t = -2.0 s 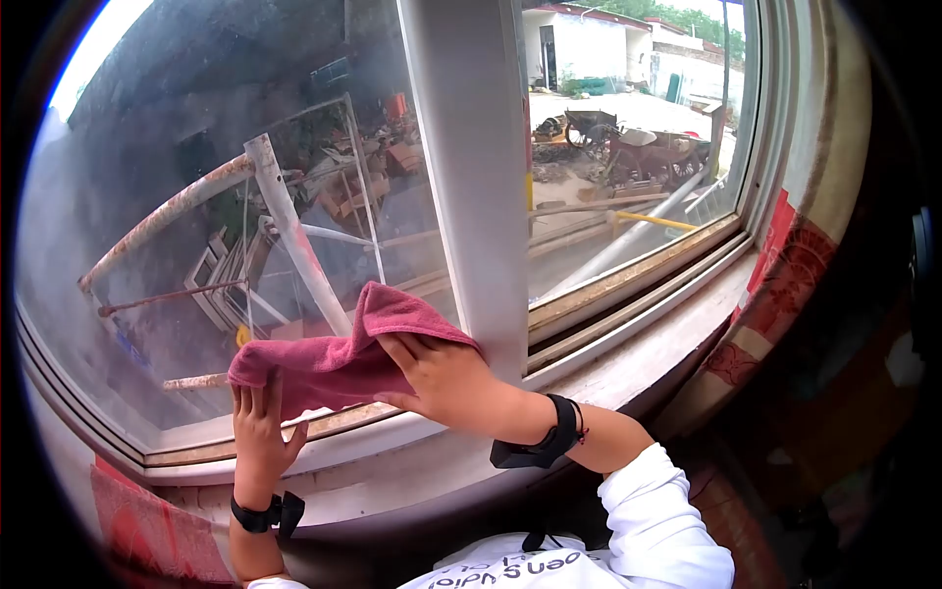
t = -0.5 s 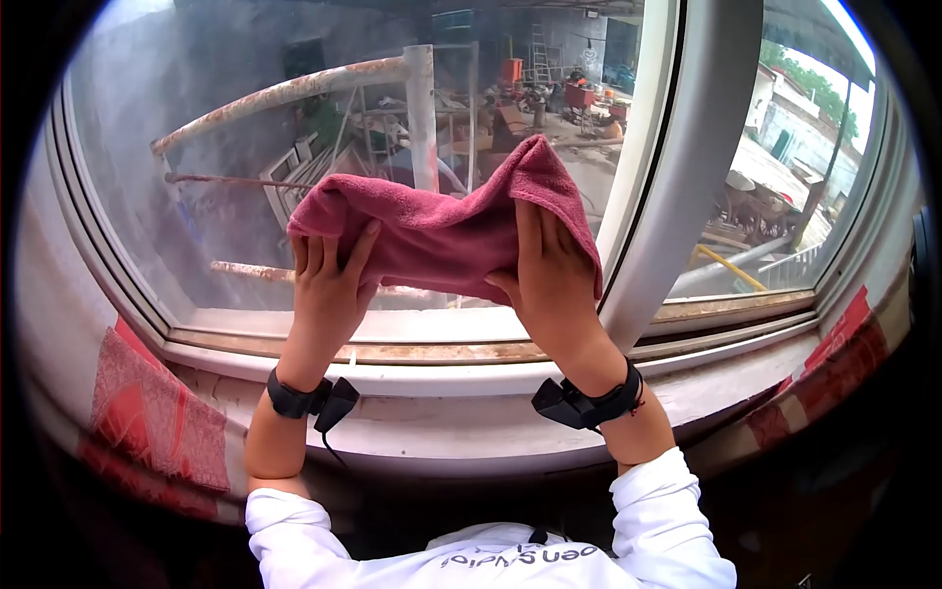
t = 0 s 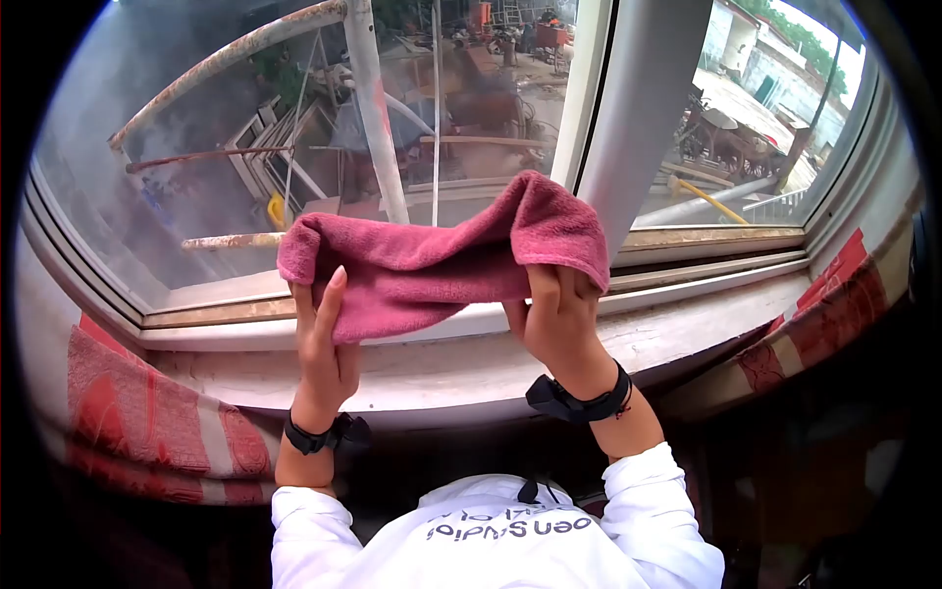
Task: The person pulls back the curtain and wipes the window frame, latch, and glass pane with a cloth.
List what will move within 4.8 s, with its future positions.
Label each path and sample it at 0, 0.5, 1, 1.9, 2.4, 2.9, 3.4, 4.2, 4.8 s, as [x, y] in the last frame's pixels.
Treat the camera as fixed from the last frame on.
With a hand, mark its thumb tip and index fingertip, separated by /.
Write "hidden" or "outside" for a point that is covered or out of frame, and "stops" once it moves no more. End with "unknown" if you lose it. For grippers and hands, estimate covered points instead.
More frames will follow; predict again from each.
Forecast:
pink cloth: [439, 268] [587, 443] [540, 448] [490, 445] [415, 483] [315, 449] [178, 325] [335, 100] [162, 152]
left hand: [352, 320]/[344, 271] [560, 421]/[579, 428] [518, 443]/[527, 438] [472, 463]/[456, 448] [370, 495]/[380, 485] [243, 483]/[234, 418] [180, 370]/[148, 308] [288, 122]/[269, 58] [146, 170]/[116, 141]
right hand: [504, 276]/[508, 242] [627, 426]/[622, 415] [568, 443]/[564, 451] [523, 437]/[515, 435] [483, 459]/[480, 464] [454, 417]/[438, 422] [246, 451]/[243, 297] [436, 124]/[472, 37] [189, 153]/[169, 87]

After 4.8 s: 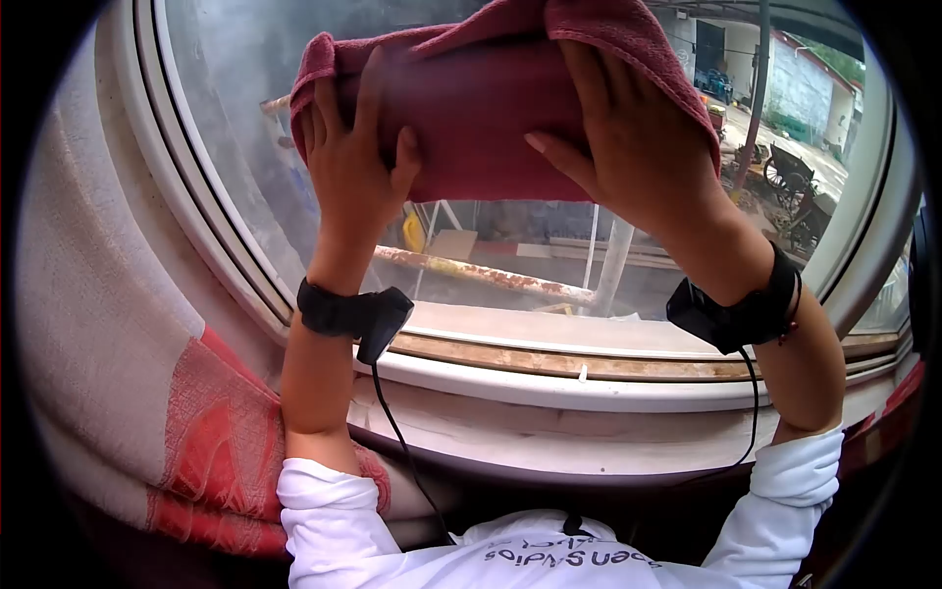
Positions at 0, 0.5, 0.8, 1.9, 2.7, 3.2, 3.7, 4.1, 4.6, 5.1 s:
pink cloth: [486, 110] [339, 244] [342, 251] [766, 161] [513, 78] [365, 168] [467, 232] [608, 213] [721, 264] [657, 251]
left hand: [416, 125]/[387, 56] [321, 263]/[290, 238] [328, 268]/[306, 239] [759, 211]/[770, 162] [483, 87]/[458, 15] [351, 214]/[316, 181] [450, 255]/[420, 220] [591, 236]/[582, 184] [709, 296]/[725, 264] [624, 262]/[643, 241]
right hand: [536, 134]/[564, 29] [364, 259]/[329, 244] [375, 265]/[339, 256] [783, 189]/[818, 151] [556, 46]/outside [379, 200]/[361, 156] [493, 249]/[474, 226] [635, 239]/[649, 200] [716, 296]/[743, 262] [672, 283]/[709, 239]

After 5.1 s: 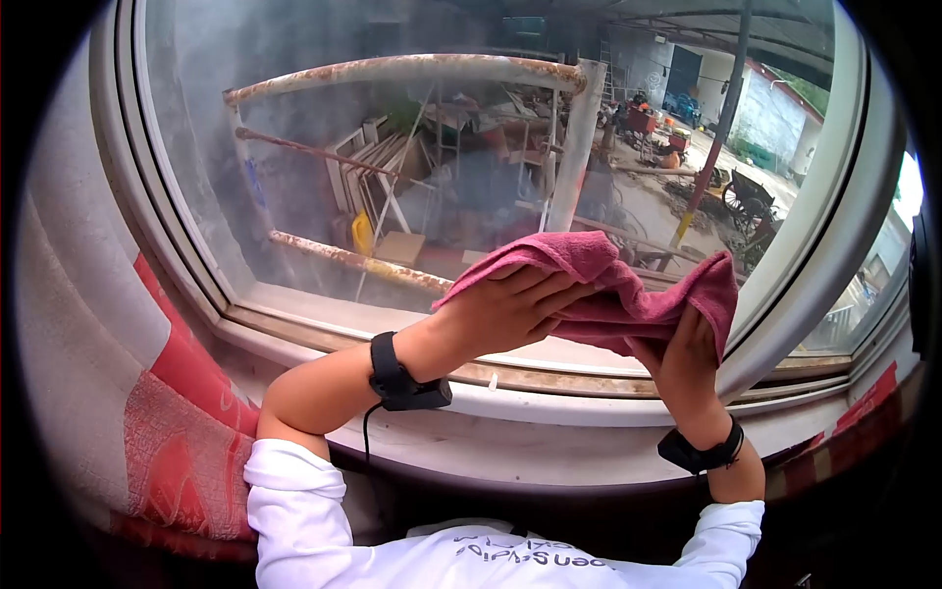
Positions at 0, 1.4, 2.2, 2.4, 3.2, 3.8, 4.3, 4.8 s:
pink cloth: [611, 297] [398, 300] [688, 329] [681, 331] [666, 337] [667, 349] [783, 376] [808, 340]
left hand: [557, 313]/[590, 283] [355, 302]/[348, 259] [660, 351]/[688, 324] [653, 346]/[689, 322] [632, 365]/[666, 334] [609, 357]/[652, 333] [742, 391]/[781, 369] [793, 359]/[815, 330]
right hand: [627, 342]/[692, 284] [458, 348]/[417, 323] [681, 376]/[699, 342] [678, 377]/[700, 341] [678, 382]/[696, 344] [694, 397]/[718, 380] [788, 393]/[822, 372] [802, 356]/[826, 320]

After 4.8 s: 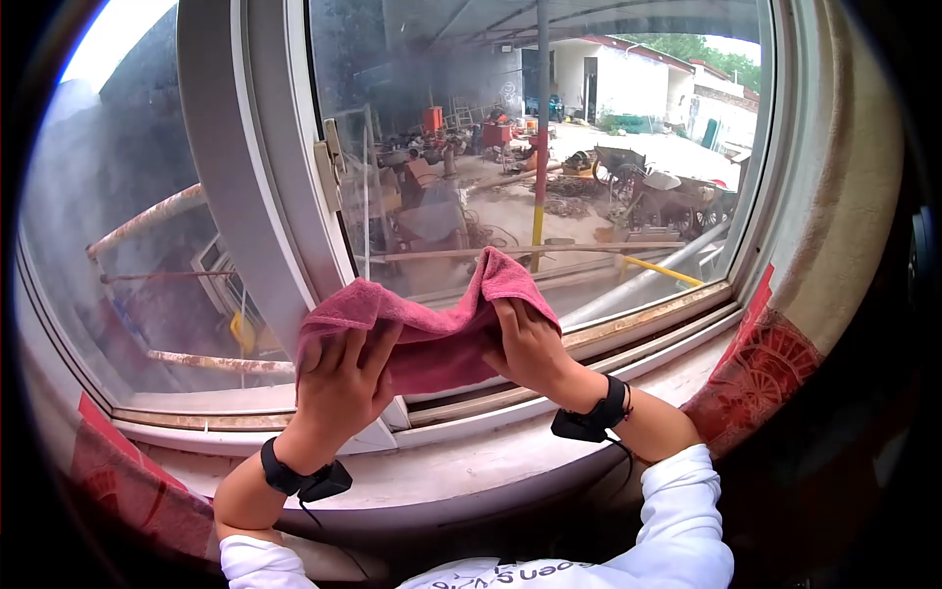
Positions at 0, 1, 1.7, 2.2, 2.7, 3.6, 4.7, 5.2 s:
pink cloth: [434, 336] [416, 286] [651, 207] [653, 191] [489, 174] [557, 147] [682, 228] [660, 234]
left hand: [381, 370]/[395, 327] [377, 386]/[407, 344] [632, 242]/[653, 198] [623, 216]/[633, 170] [455, 218]/[420, 161] [523, 159]/[489, 107] [673, 242]/[680, 216] [648, 252]/[658, 229]
right hand: [486, 350]/[491, 293] [443, 272]/[444, 227] [670, 202]/[694, 174] [686, 192]/[702, 170] [534, 163]/[564, 118] [586, 158]/[600, 116] [693, 228]/[710, 216] [652, 234]/[669, 214]

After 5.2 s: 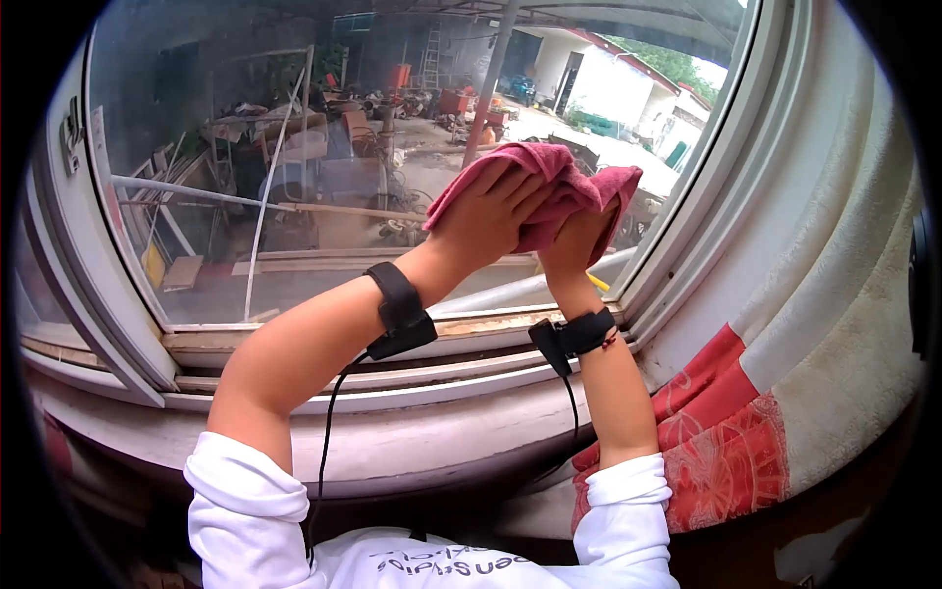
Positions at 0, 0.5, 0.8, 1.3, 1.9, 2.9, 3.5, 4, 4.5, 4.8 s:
pink cloth: [551, 199] [398, 240] [353, 253] [425, 187] [572, 153] [617, 153] [572, 230] [612, 185] [676, 171] [659, 182]
left hand: [520, 224]/[544, 188] [347, 292]/[370, 245] [319, 314]/[327, 267] [393, 242]/[396, 179] [543, 162]/[551, 112] [601, 181]/[610, 145] [558, 245]/[579, 210] [590, 218]/[606, 178] [650, 168]/[671, 142] [626, 180]/[642, 154]
right hand: [540, 199]/[576, 171] [395, 255]/[431, 193] [357, 289]/[375, 221] [459, 228]/[460, 173] [608, 165]/[652, 138] [650, 156]/[684, 138] [580, 256]/[620, 239] [626, 192]/[662, 168] [702, 135]/[743, 115] [690, 182]/[723, 164]

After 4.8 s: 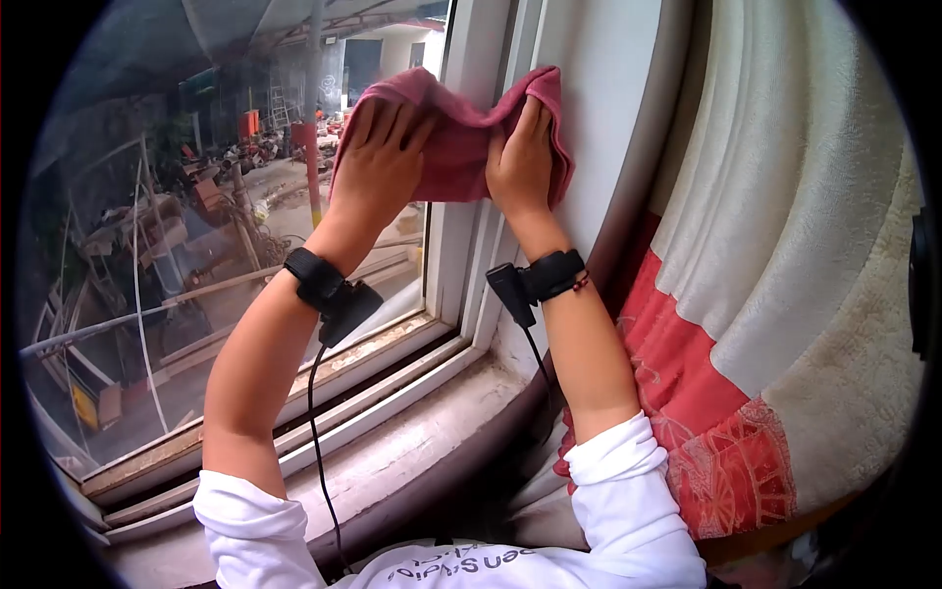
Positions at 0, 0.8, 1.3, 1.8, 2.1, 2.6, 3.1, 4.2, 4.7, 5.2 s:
pink cloth: [456, 141] [448, 145] [452, 138] [428, 143] [367, 73] [146, 130] hidden [165, 173] [177, 144] hidden
left hand: [415, 154]/[425, 117] [396, 168]/[403, 127] [400, 177]/[406, 129] [399, 181]/[403, 136] [275, 123]/[300, 68] [91, 196]/[87, 141] unknown
right hand: [498, 127]/[534, 89] [502, 128]/[538, 99] [495, 117]/[541, 85] [444, 144]/[451, 95] [410, 61]/[461, 25] [200, 85]/[255, 31] unknown

